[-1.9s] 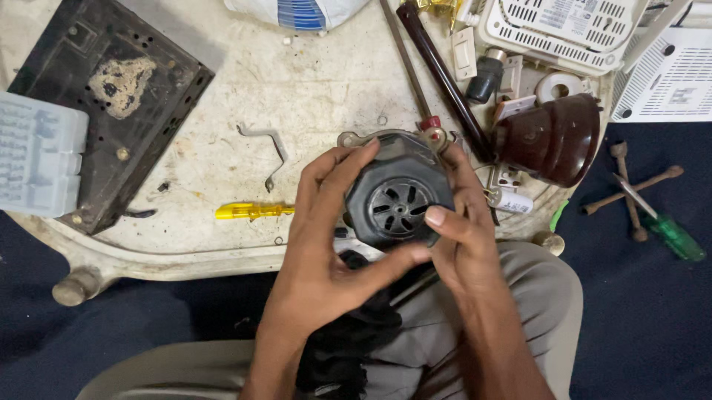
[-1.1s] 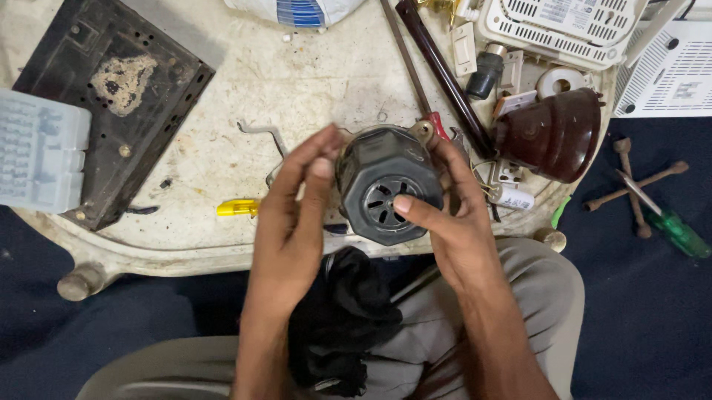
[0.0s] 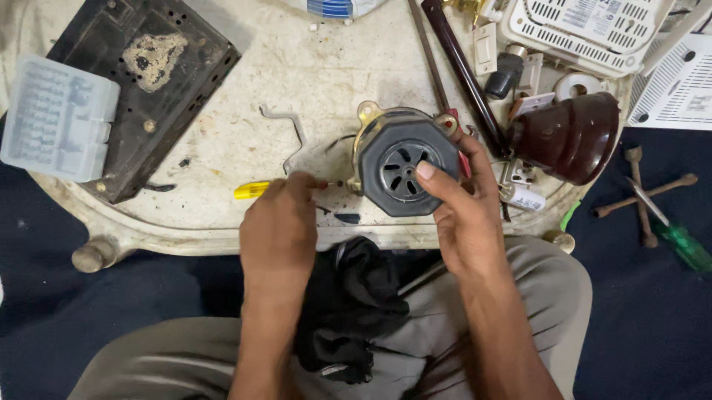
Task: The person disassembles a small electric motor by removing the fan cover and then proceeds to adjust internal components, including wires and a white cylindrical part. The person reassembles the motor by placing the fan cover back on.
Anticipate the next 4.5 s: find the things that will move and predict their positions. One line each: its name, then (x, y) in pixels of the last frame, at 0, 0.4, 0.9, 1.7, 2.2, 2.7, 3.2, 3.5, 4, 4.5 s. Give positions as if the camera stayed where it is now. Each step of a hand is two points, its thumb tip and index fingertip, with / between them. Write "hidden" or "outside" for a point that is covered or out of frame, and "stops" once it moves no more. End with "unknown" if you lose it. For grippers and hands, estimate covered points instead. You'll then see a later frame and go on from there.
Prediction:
black vented fan cover: (407, 167) (462, 147) (462, 144) (418, 154) (419, 149) (414, 143) (389, 147) (325, 118) (299, 117) (308, 125)
small electric motor with white capacitor: (395, 144) (417, 136) (418, 133) (403, 138) (410, 129) (445, 140) (441, 146) (413, 156) (417, 149) (414, 146)
yellow tester screwdriver: (263, 189) (231, 202) (273, 169) stops
left hand: (303, 198)/(314, 189) (304, 175)/(308, 173) (341, 183)/(329, 183) (344, 177)/(343, 156) (340, 185)/(347, 166) (421, 195)/(389, 84) (418, 207)/(335, 91) (316, 141)/(276, 88) (253, 128)/(284, 119) (244, 115)/(287, 97)
right hand: (426, 171)/(444, 129) (500, 156)/(485, 129) (496, 155)/(479, 130) (442, 158)/(448, 130) (441, 158)/(460, 126) (494, 140)/(456, 130) (468, 134)/(453, 125) (466, 129)/(452, 119) (478, 135)/(464, 123) (470, 131)/(461, 116)

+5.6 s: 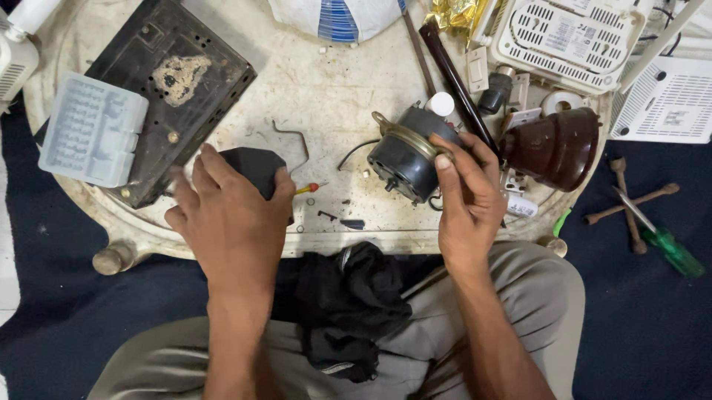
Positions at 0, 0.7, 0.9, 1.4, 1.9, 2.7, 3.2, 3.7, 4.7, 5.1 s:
black vented fan cover: (251, 176) (220, 159) stops
small electric motor with white capacitor: (412, 153) (397, 163) (387, 167) (381, 162) (381, 170) (379, 185) (381, 178) stops
bent metal bracket: (300, 140) (300, 140) (300, 140) (300, 140) (300, 140) (300, 140) (300, 140) (302, 134) (395, 173) (398, 174)
left hand: (283, 174)/(201, 148) (366, 161)/(361, 162) (352, 169)/(347, 167) (342, 168)/(340, 152) (337, 176)/(337, 156) (350, 176)/(354, 155) (334, 166)/(337, 148) (303, 178)/(296, 140) (380, 197)/(383, 173) (378, 198)/(375, 172)
right hand: (440, 161)/(438, 141) (400, 192)/(391, 169) (383, 212)/(376, 190) (410, 190)/(432, 159) (380, 220)/(423, 134) (375, 228)/(402, 146) (378, 224)/(406, 138) (373, 214)/(415, 137) (372, 220)/(409, 131) (377, 222)/(407, 134)

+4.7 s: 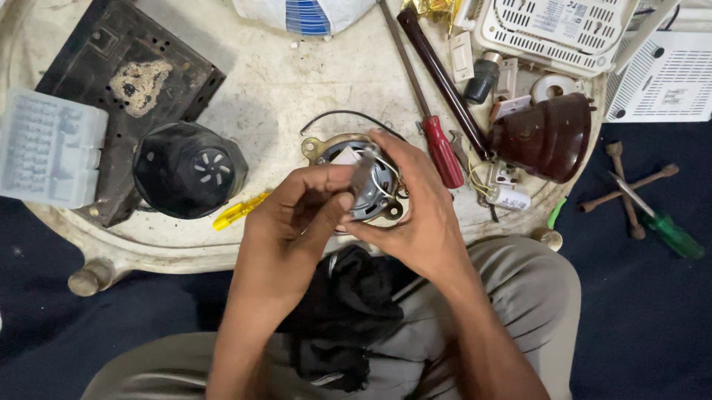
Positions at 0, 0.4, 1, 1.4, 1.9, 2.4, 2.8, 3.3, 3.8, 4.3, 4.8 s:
small electric motor with white capacitor: (358, 178) (355, 178) (356, 175) (360, 173) (359, 175) (355, 173) (350, 160) (347, 155) (350, 154) (351, 152) (351, 161)
bent metal bracket: (362, 178) (366, 178) (276, 163) (298, 177) (296, 142) stops
left hand: (348, 203)/(351, 177) (346, 204)/(343, 176) (284, 185)/(266, 161) (304, 198)/(285, 175) (343, 205)/(331, 196) (340, 198)/(334, 185) (340, 197)/(334, 184) (344, 197)/(341, 183) (346, 201)/(345, 178) (355, 207)/(350, 187) (348, 224)/(347, 211)
right hand: (344, 226)/(376, 132) (350, 227)/(374, 135) (347, 220)/(389, 139) (349, 216)/(400, 152) (352, 215)/(398, 138) (373, 202)/(418, 165) (376, 195)/(348, 211) (371, 194)/(355, 200) (376, 188)/(361, 197) (380, 188)/(365, 193) (380, 191)/(364, 195)

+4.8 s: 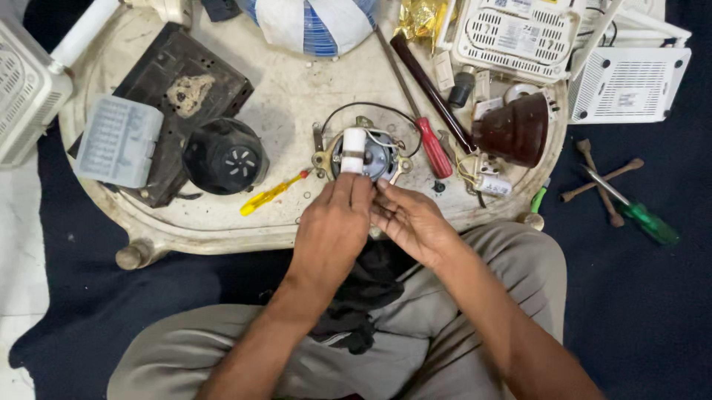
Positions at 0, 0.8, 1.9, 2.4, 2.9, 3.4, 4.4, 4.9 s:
left hand: (360, 205)/(360, 192) (359, 194)/(349, 185) (358, 194)/(351, 180) (371, 186)/(357, 175) (363, 187)/(351, 178) (363, 187)/(348, 182) (368, 192)/(364, 175) (363, 193)/(355, 179)

